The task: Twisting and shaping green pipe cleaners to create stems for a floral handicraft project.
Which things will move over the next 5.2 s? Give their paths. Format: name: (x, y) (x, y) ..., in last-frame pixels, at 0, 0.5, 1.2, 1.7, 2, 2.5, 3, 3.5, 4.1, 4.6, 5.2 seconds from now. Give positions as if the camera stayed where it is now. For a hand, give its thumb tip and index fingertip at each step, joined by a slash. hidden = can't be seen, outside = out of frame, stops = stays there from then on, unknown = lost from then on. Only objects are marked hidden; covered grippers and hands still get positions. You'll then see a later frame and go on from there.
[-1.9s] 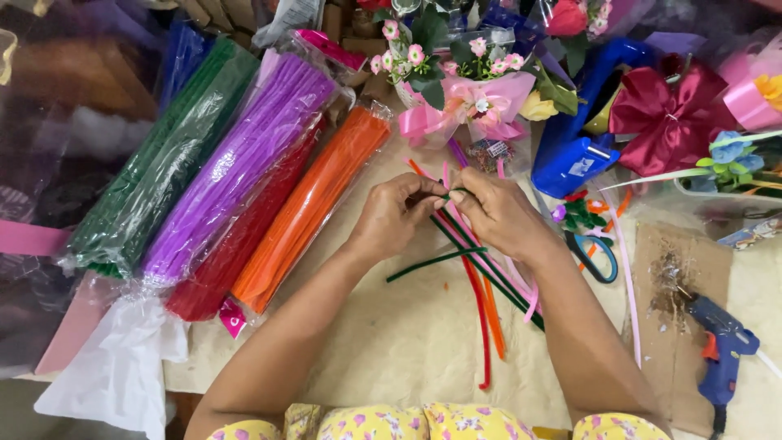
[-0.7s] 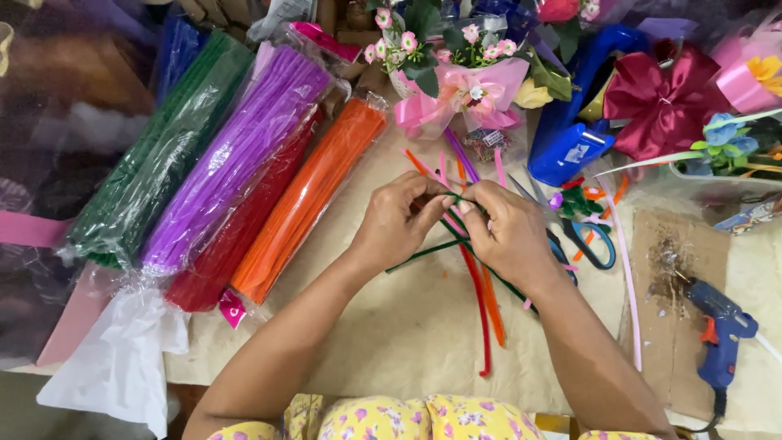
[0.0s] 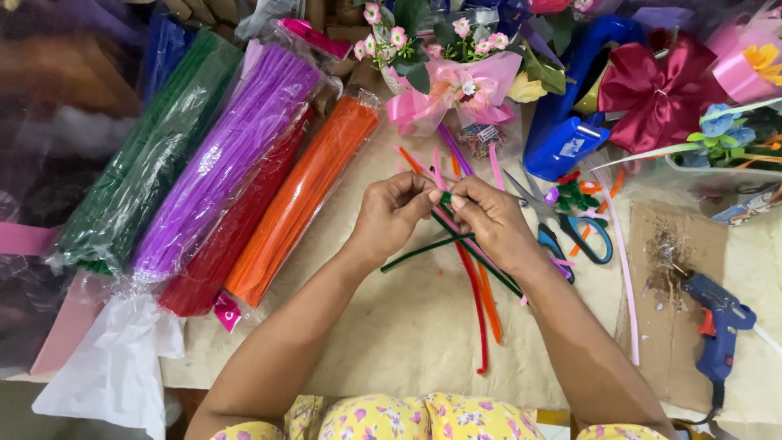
slim metal tweezers: hidden (444, 179) (449, 180) (452, 180) (473, 185) hidden hidden hidden hidden hidden (451, 179)
left hand: (437, 192)/(439, 196) (418, 173)/(433, 182) (443, 193)/(446, 195) (443, 201)/(448, 189) (442, 200)/(445, 188) (439, 198)/(443, 198) (433, 189)/(438, 192) (433, 191)/(438, 194) (432, 185)/(441, 188) (440, 195)/(445, 188) (448, 222)/(458, 220)

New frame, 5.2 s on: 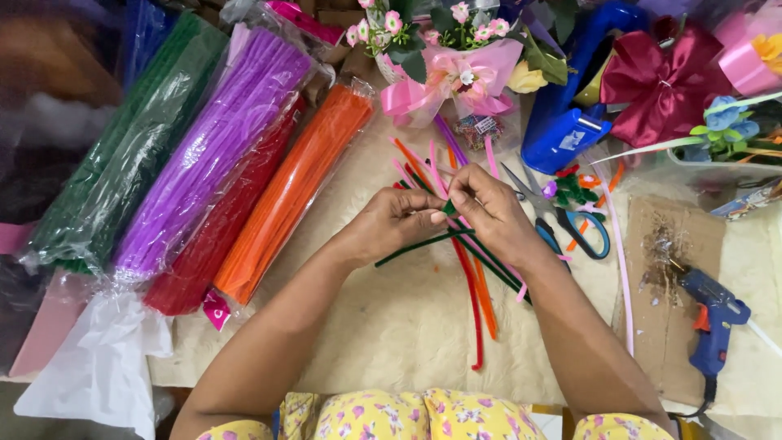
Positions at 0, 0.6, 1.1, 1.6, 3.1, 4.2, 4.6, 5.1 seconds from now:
small coiled green pipe cleaner leaf: (448, 208) (447, 207) (413, 161) (421, 198) (410, 231) stops
short green pipe cleaner stem: (423, 243) (423, 243) (423, 243) (423, 243) (422, 222) (451, 206) stops
red pipe cleaner flower with pink center: hidden hidden (391, 207) hidden (405, 183) (430, 186) (437, 189) (436, 188)
slim metal tweezers: (447, 174) (445, 173) (482, 183) (488, 186) stops
left hand: (444, 218)/(454, 215) (442, 214)/(447, 210) (410, 170)/(417, 174) (414, 206)/(419, 196) (400, 195)/(400, 177) (422, 192)/(424, 182) (432, 201)/(433, 185) (429, 196)/(428, 181)
right hand: (450, 189)/(446, 198) (453, 187)/(448, 201) (516, 168)/(502, 165) (458, 216)/(457, 206) (448, 236)/(429, 221) (463, 211)/(454, 206) stops

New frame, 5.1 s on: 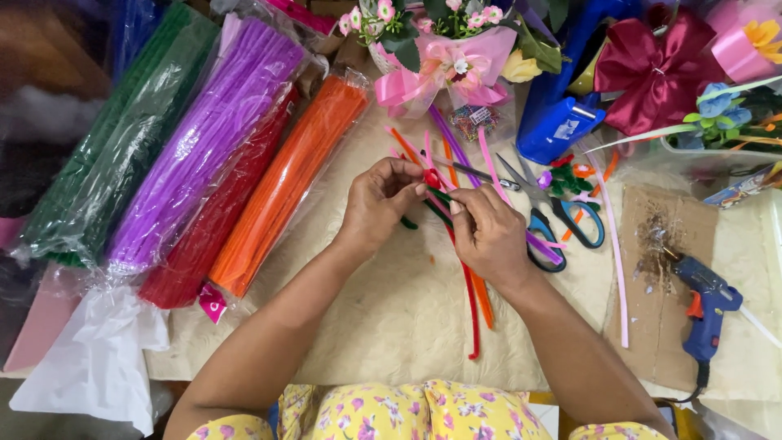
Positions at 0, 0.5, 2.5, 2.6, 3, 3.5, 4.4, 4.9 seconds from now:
short green pipe cleaner stem: (445, 197) (451, 203) (455, 222) (453, 219) (444, 204) (440, 188) (435, 188) (427, 191)
left hand: (424, 187)/(423, 171) (427, 184)/(428, 175) (418, 179)/(418, 176) (417, 179)/(417, 176) (411, 169)/(412, 167) (415, 173)/(415, 171) (426, 195)/(422, 178) (412, 185)/(419, 177)

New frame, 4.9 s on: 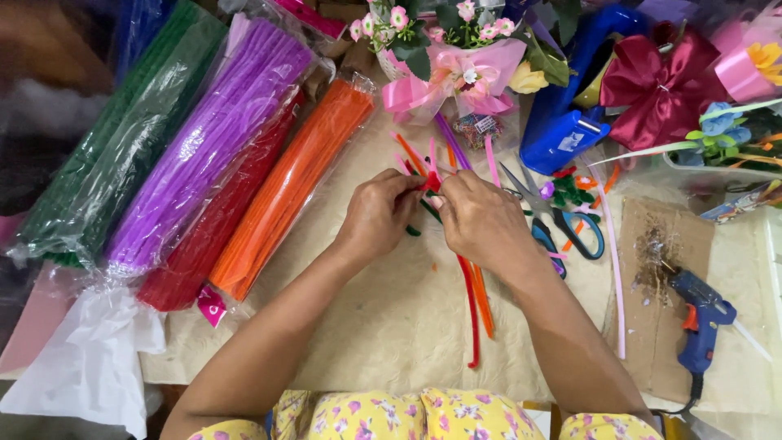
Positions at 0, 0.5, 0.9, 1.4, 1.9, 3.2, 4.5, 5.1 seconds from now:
short green pipe cleaner stem: (434, 198) (435, 194) (432, 197) (434, 200) (432, 203) hidden (461, 223) (425, 195)
red pipe cleaner flower with pink center: (431, 182) (431, 180) (429, 186) (433, 188) (433, 192) hidden (470, 241) (430, 182)
left hand: (417, 191)/(425, 183) (422, 194)/(427, 185) (416, 195)/(420, 187) (422, 197)/(430, 193) (423, 206)/(430, 195) (429, 230)/(432, 238) (450, 244)/(451, 251) (419, 191)/(414, 194)
right hand: (441, 204)/(446, 202) (449, 205)/(450, 201) (450, 207)/(444, 202) (455, 208)/(446, 201) (454, 210)/(450, 210) (449, 227)/(453, 231) (467, 206)/(460, 216) (438, 224)/(438, 228)

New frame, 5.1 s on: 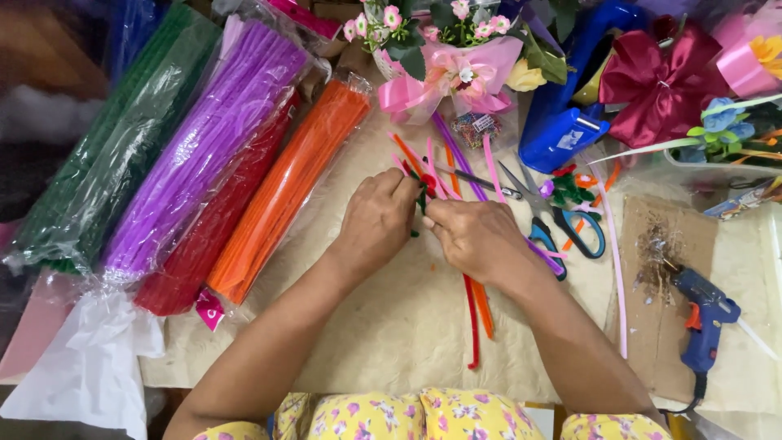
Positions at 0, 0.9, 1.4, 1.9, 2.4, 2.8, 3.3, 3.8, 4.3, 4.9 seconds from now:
short green pipe cleaner stem: (423, 197) (425, 193) (420, 194) (451, 229) (433, 200) (432, 206) (427, 200) (428, 206) (423, 203) (422, 202)
red pipe cleaner flower with pink center: (428, 183) (432, 183) (429, 181) (460, 239) (437, 186) (436, 193) (426, 187) (428, 189) (428, 188) (416, 187)
left hand: (417, 193)/(411, 195) (418, 195)/(419, 205) (412, 189)/(411, 193) (442, 232)/(439, 244) (422, 198)/(434, 184) (426, 198)/(434, 190) (426, 200)/(426, 186) (429, 213)/(435, 184) (420, 196)/(423, 189) (429, 209)/(423, 198)
right hand: (435, 226)/(436, 229) (427, 200)/(427, 213) (429, 214)/(435, 220) (461, 212)/(446, 219) (432, 204)/(434, 219) (438, 211)/(437, 223) (429, 206)/(426, 225) (434, 206)/(431, 216) (429, 200)/(425, 216) (429, 208)/(425, 230)

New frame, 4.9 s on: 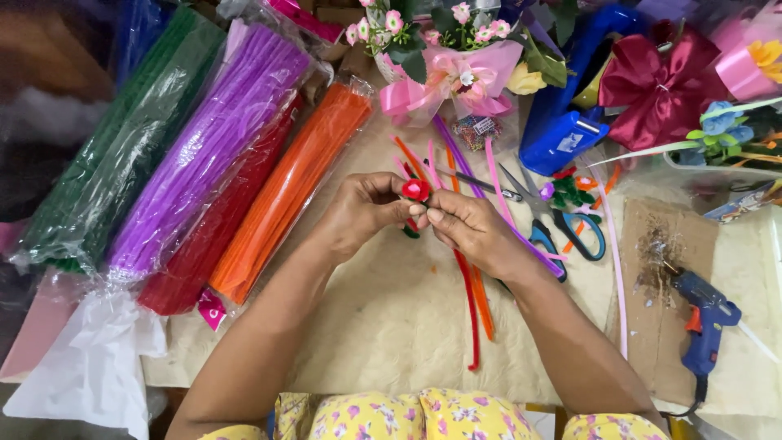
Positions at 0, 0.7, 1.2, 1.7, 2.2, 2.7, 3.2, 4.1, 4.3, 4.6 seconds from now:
left hand: (429, 212)/(423, 201) (424, 201)/(430, 189) (426, 201)/(423, 190) (428, 201)/(435, 194) (425, 200)/(425, 192) (424, 200)/(434, 185) (420, 196)/(423, 185) (422, 197)/(434, 191) (420, 190)/(423, 190) (430, 198)/(424, 193)

